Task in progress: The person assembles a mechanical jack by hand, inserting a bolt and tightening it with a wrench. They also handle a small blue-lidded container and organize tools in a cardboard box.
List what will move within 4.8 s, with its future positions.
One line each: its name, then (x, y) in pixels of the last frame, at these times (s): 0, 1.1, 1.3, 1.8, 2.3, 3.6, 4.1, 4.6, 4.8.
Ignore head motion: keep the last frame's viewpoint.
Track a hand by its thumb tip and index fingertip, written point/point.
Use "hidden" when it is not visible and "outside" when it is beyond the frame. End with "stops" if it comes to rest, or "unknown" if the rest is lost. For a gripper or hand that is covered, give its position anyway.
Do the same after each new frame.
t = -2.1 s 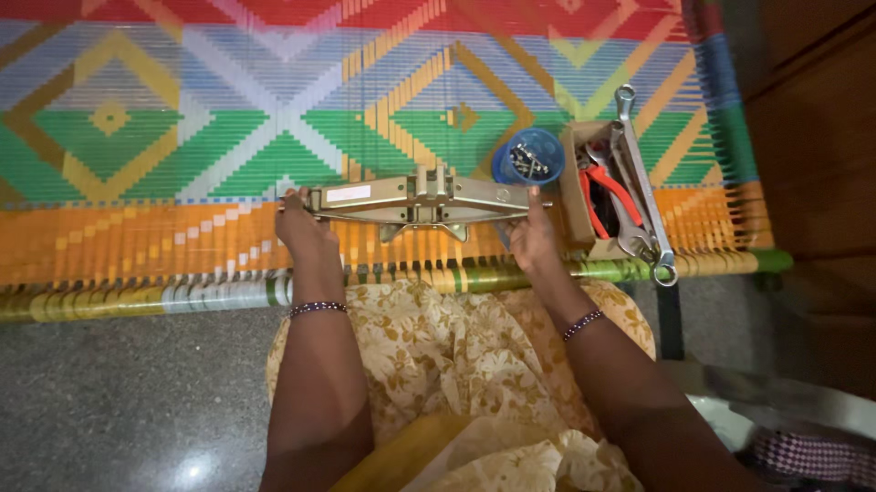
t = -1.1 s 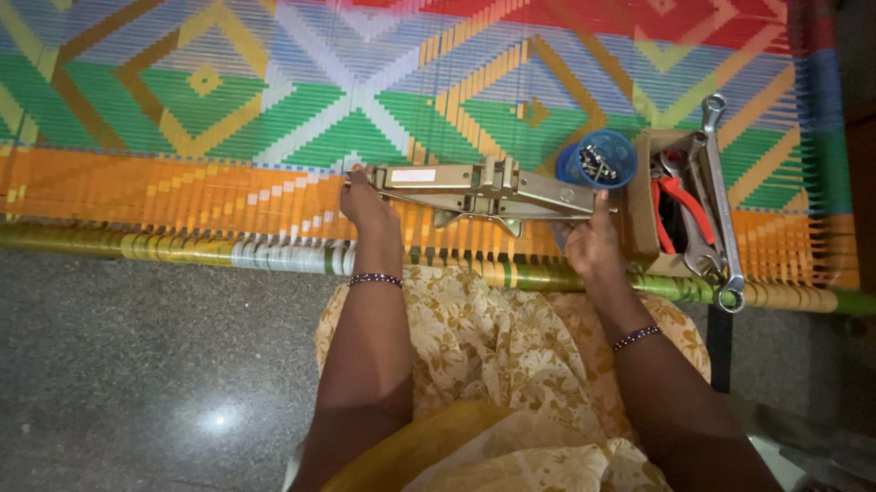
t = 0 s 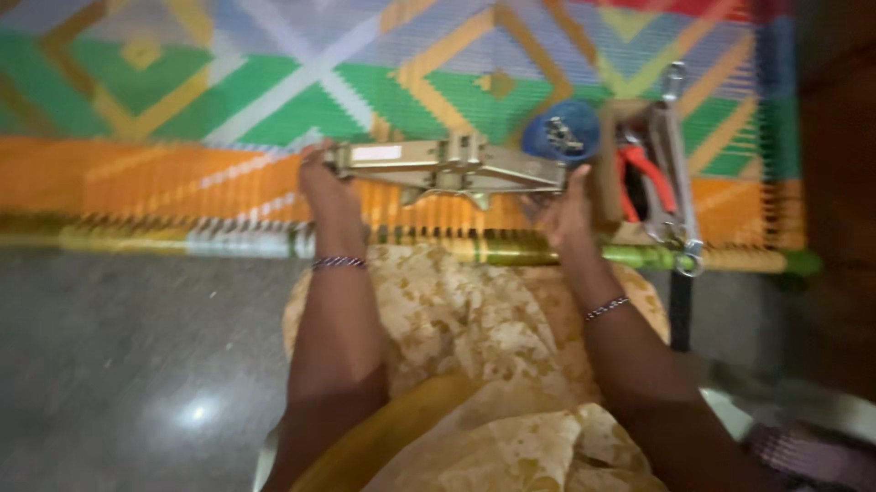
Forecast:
metal scissor jack: (456, 165) (427, 166) (427, 168) (437, 161) (435, 165) (456, 148) stops
translucent blue bolt container: (567, 133) (567, 133) (567, 133) (567, 133) (567, 133) (555, 84) (500, 130) (542, 182) (540, 181)
round blue lid: hidden hidden hidden hidden hidden hidden (560, 116) (542, 135) (555, 114)
small open-end wrench: (534, 208) (515, 199) (527, 197) (533, 172) (534, 178) hidden (563, 185) hidden hidden
left hand: (316, 146)/(318, 143) (286, 149)/(295, 147) (325, 122)/(280, 121) (439, 131)/(428, 130) (430, 136)/(432, 135) (492, 148)/(485, 130) (481, 139)/(469, 114) (517, 173)/(523, 149) (516, 175)/(521, 146)
right hand: (587, 169)/(549, 167) (517, 216)/(526, 216) (521, 207)/(526, 198) (539, 182)/(536, 161) (533, 192)/(535, 185) (546, 128)/(562, 120) (562, 134)/(569, 99) (543, 167)/(546, 114) (542, 138)/(562, 86)

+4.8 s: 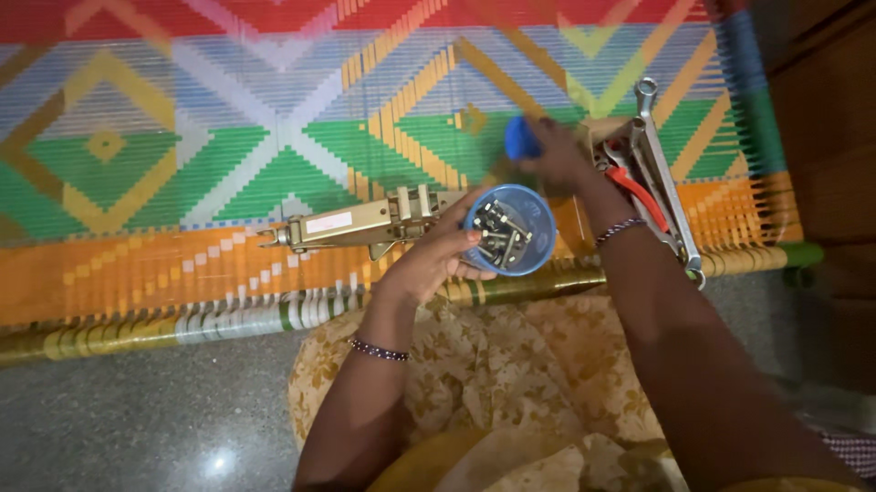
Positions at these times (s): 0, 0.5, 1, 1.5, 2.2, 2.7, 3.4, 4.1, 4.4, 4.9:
translucent blue bolt container: (508, 230) (501, 241) (498, 238) (516, 236) (519, 236) (516, 239) (519, 244) (520, 249) stops
round blue lid: (521, 139) (518, 228) (510, 227) (519, 231) (522, 234) (519, 237) (523, 242) (524, 247) stops
red-handled pliers: (630, 187) (630, 187) (630, 187) (630, 187) (630, 187) (621, 177) (648, 190) (629, 184) (634, 186) (637, 189)
left hand: (479, 231)/(485, 189) (470, 214)/(484, 189) (487, 224)/(486, 191) (504, 234)/(497, 198) (517, 235)/(499, 197) (513, 235)/(504, 197) (516, 240)/(506, 202) (516, 245)/(507, 207) (518, 246)/(512, 208) (520, 244)/(514, 211)
right hand: (511, 166)/(525, 110) (520, 283)/(503, 210) (518, 263)/(518, 182) (556, 207)/(532, 202) (568, 201)/(539, 196) (626, 188)/(637, 193) (683, 201)/(681, 218) (601, 206)/(618, 187) (603, 211)/(615, 190) (601, 218)/(606, 189)

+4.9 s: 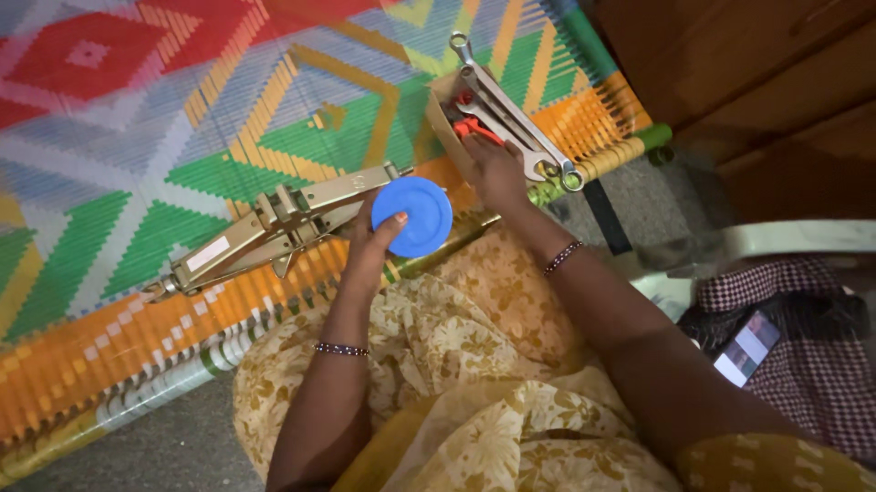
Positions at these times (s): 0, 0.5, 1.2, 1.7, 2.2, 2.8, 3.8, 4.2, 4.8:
long double ring spanner: (515, 112) (515, 111) (511, 106) (537, 116) (516, 112) stops
large open-end wrench: (502, 134) (502, 134) (486, 130) (499, 130) (483, 120) (463, 148) (463, 148) (463, 148) (466, 137)
adjustable wrench: hidden hidden hidden hidden hidden hidden (480, 133) (465, 127) (466, 108)
right hand: (474, 168)/(469, 141) (532, 162)/(550, 149) (530, 145)/(536, 152) (561, 159)/(560, 134) (516, 141)/(525, 130) (519, 141)/(521, 132) (497, 157)/(499, 136) (484, 168)/(486, 148) (465, 176)/(477, 137)

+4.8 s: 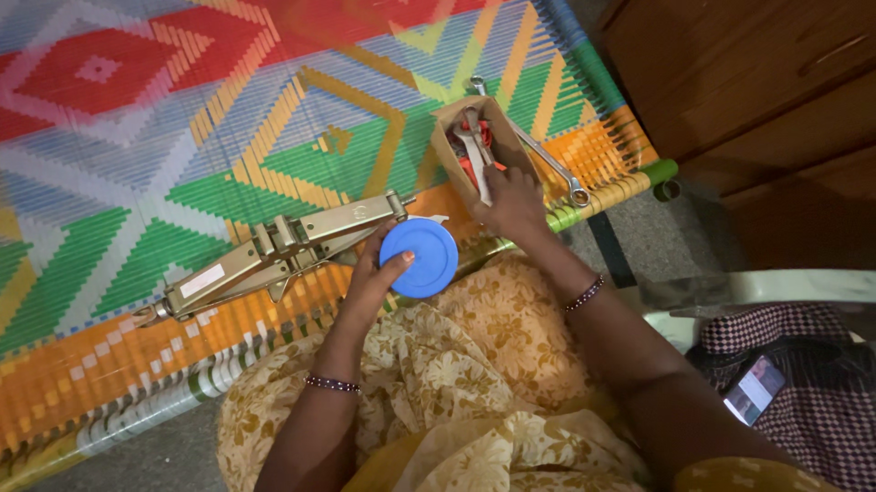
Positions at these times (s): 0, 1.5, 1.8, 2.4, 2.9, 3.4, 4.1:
large open-end wrench: (478, 167) hidden hidden (480, 150) (482, 158) (487, 150) (508, 170)
right hand: (475, 204)/(489, 167) (482, 207)/(472, 167) (478, 180)/(475, 164) (475, 173)/(487, 127) (484, 175)/(484, 157) (491, 173)/(494, 146) (513, 182)/(508, 171)

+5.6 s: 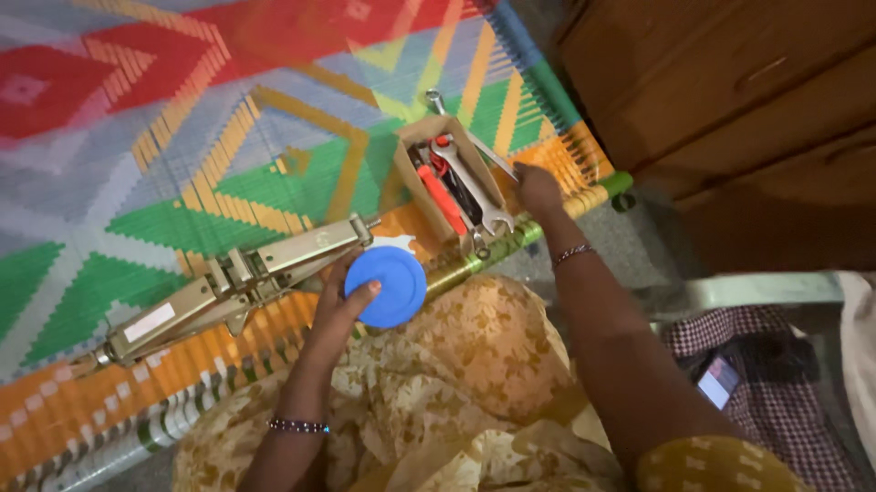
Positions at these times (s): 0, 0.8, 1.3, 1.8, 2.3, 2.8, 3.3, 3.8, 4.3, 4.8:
long double ring spanner: (487, 150) (483, 151) (472, 168) (477, 175) (479, 172) (479, 172) (475, 162) (483, 158) (475, 171) (468, 171)
right hand: (514, 180)/(515, 170) (511, 198)/(515, 196) (499, 202)/(507, 192) (506, 212)/(509, 200) (494, 179)/(502, 199) (499, 169)/(506, 177) (506, 192)/(518, 176) (516, 185)/(516, 173) (505, 182)/(503, 168) (521, 202)/(515, 184)

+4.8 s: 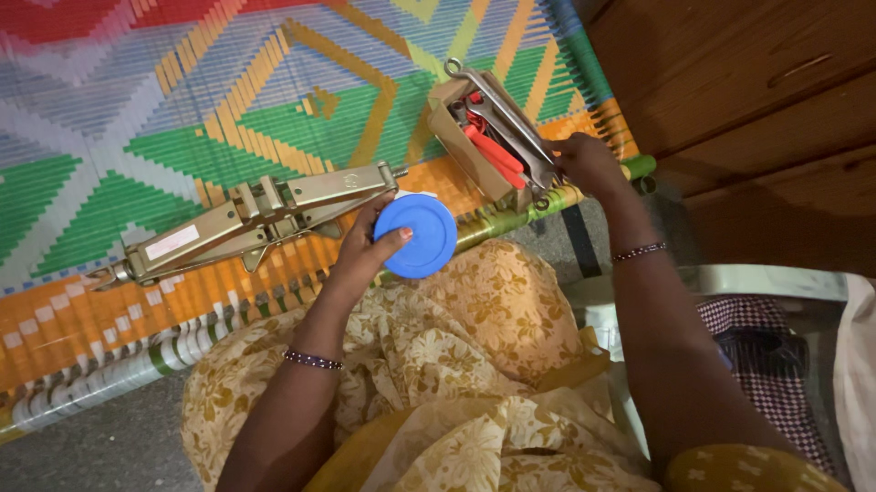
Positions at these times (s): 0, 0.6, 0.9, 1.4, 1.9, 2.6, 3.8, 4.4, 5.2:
large open-end wrench: (512, 141) (519, 134) (509, 141) (522, 123) (514, 130) hidden hidden hidden hidden
adjustable wrench: hidden hidden hidden (463, 115) (480, 124) (493, 124) (491, 131) stops
left hand: (407, 232)/(393, 196) (408, 235)/(395, 199) (408, 235)/(396, 199) (408, 234)/(396, 199) (407, 233)/(394, 198) (407, 231)/(395, 199) (401, 226)/(389, 191) (400, 225)/(389, 193) (393, 215)/(390, 188)
right hand: (552, 165)/(548, 145) (537, 165)/(560, 151) (529, 170)/(529, 157) (557, 157)/(560, 148) (529, 186)/(522, 162) (523, 156)/(528, 151) (543, 148)/(547, 154) (530, 183)/(548, 165) (474, 176)/(478, 143)

